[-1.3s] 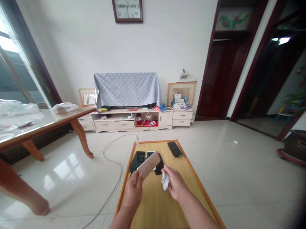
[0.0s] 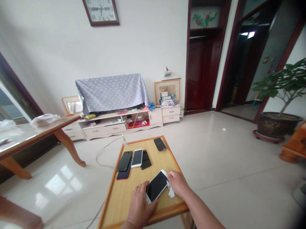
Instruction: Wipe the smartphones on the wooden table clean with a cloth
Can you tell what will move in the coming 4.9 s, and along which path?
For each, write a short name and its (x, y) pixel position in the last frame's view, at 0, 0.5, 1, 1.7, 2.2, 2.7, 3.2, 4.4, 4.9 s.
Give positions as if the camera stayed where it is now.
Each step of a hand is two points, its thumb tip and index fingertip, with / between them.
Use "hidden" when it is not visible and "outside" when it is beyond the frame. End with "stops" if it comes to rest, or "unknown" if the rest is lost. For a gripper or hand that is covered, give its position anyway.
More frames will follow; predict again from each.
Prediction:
small white cloth: (171, 190) (170, 195) (170, 195) (165, 185) (154, 188) (147, 193) (152, 189) (149, 188) (149, 187)
left hand: (154, 201)/(149, 184) (155, 199)/(150, 182) (153, 199)/(150, 182) (154, 199)/(150, 183) (154, 190)/(153, 192) (147, 190)/(144, 192) (150, 194)/(155, 193) (146, 199)/(143, 187) (147, 199)/(144, 187)
right hand: (167, 174)/(168, 181) (167, 174)/(168, 179) (167, 174)/(167, 180) (164, 171)/(164, 169) (154, 180)/(155, 185) (150, 192)/(146, 191) (154, 185)/(153, 188) (151, 193)/(149, 192) (151, 196)/(148, 188)

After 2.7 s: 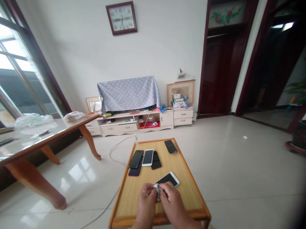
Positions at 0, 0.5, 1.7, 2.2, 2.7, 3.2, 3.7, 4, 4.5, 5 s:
small white cloth: (157, 191) (163, 188) (159, 187) (159, 186) (158, 188) (162, 183) (165, 177) (154, 190) (158, 183) (160, 177)
left hand: (158, 188)/(155, 190) (161, 192)/(165, 192) (156, 197)/(154, 185) (157, 197)/(154, 186) (155, 199)/(154, 185) (156, 198)/(154, 185) (156, 198)/(153, 183) (154, 198)/(152, 183) (154, 197)/(152, 183) (155, 197)/(151, 181)
right hand: (161, 191)/(157, 189) (165, 185)/(164, 188) (161, 192)/(159, 191) (161, 195)/(158, 187) (160, 196)/(157, 188) (165, 190)/(160, 184) (165, 186)/(162, 181) (158, 195)/(154, 188) (159, 190)/(156, 184) (159, 184)/(156, 180)

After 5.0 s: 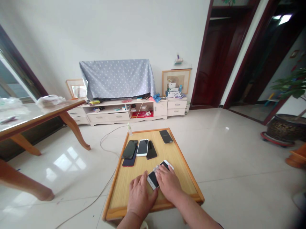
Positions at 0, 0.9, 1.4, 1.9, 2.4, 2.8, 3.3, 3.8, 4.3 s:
small white cloth: (157, 169) (159, 167) (166, 167) (170, 168) (169, 169) (167, 170) (165, 169) (162, 169) (151, 180)
right hand: (157, 176)/(153, 172) (159, 175)/(156, 169) (166, 174)/(162, 170) (169, 176)/(165, 172) (169, 176)/(166, 172) (168, 177)/(163, 174) (164, 177)/(160, 175) (162, 176)/(158, 173) (153, 187)/(148, 182)

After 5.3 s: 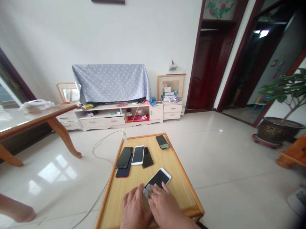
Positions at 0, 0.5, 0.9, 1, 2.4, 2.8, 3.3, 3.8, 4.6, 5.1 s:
small white cloth: (147, 191) (148, 185) (147, 189) (149, 183) (153, 189) (149, 193) (150, 191) (147, 191) (149, 185) (148, 185)
right hand: (152, 197)/(147, 191) (152, 192)/(148, 184) (151, 197)/(147, 188) (153, 191)/(149, 183) (156, 197)/(153, 191) (153, 201)/(150, 193) (155, 197)/(151, 190) (153, 198)/(148, 191) (152, 189)/(149, 183) (151, 192)/(148, 183)

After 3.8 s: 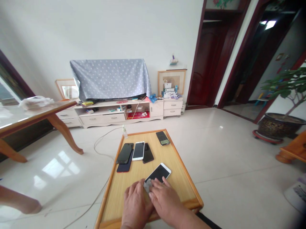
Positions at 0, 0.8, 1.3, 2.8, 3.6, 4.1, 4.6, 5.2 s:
small white cloth: (148, 185) (149, 179) (148, 180) (156, 190) (159, 183) (151, 184) (147, 182) (158, 178)
right hand: (153, 192)/(149, 185) (152, 183)/(149, 178) (151, 186)/(149, 178) (160, 196)/(156, 190) (160, 189)/(157, 185) (155, 190)/(151, 184) (150, 187)/(146, 181) (157, 188)/(154, 181)

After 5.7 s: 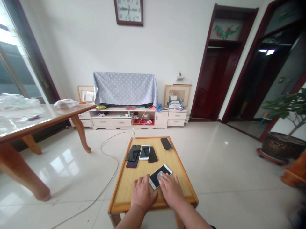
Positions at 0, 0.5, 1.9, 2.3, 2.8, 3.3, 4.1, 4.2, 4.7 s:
small white cloth: (161, 176) (150, 177) (164, 167) (160, 168) (165, 165) (169, 169) (162, 179) (165, 176) (158, 183)
right hand: (161, 183)/(157, 180) (151, 181)/(145, 178) (162, 173)/(160, 170) (160, 174)/(157, 170) (163, 172)/(162, 167) (169, 176)/(167, 171) (167, 189)/(160, 183) (168, 187)/(162, 180) (164, 193)/(157, 190)

